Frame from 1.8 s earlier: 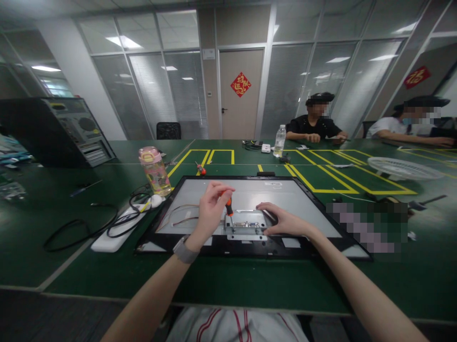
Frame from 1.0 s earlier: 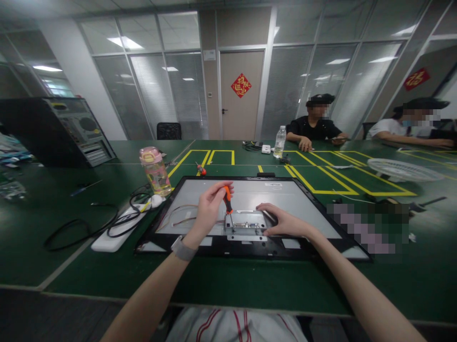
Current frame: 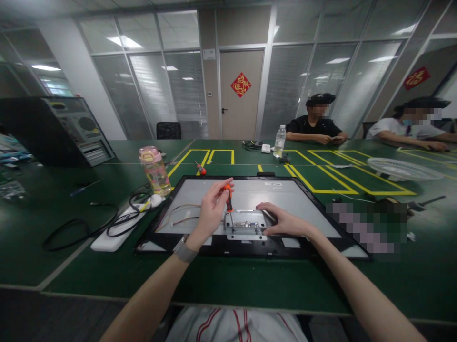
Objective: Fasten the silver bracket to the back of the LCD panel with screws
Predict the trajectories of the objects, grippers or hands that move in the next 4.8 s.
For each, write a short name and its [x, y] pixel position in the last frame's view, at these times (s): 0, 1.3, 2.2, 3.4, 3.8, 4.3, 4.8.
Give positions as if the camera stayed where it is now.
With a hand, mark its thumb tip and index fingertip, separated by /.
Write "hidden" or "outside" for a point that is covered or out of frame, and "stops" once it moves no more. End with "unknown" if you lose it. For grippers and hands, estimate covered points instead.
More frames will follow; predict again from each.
left hand: [227, 191]/[233, 180] [230, 192]/[233, 186] [222, 186]/[230, 186] [226, 190]/[229, 190] [223, 191]/[231, 187] [225, 196]/[235, 187] [228, 194]/[231, 188]

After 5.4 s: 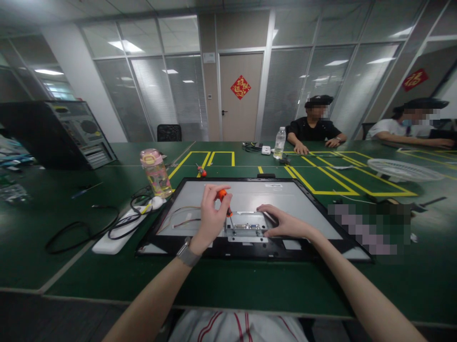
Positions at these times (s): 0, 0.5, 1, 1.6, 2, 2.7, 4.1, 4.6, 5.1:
orange and black screwdriver: [228, 209] [227, 207] [230, 204] [241, 207] [241, 208] [262, 209] [251, 211] stops
left hand: [228, 194]/[229, 190] [222, 192]/[230, 184] [232, 196]/[229, 182] [242, 201]/[234, 192] [242, 201]/[235, 192] [269, 210]/[272, 203] [249, 198]/[255, 189] [251, 201]/[254, 194] [251, 200]/[251, 197]

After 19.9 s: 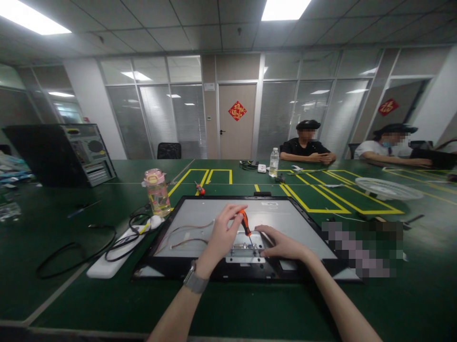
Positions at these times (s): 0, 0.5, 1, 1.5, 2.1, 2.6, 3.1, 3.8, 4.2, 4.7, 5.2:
left hand: [242, 214]/[249, 209] [254, 217]/[262, 211] [247, 219]/[251, 212] [244, 220]/[250, 213] [242, 221]/[244, 215] [239, 219]/[246, 215] [239, 218]/[245, 212] [238, 216]/[244, 209] [243, 221]/[245, 215] [239, 217]/[241, 211] [239, 220]/[246, 209]

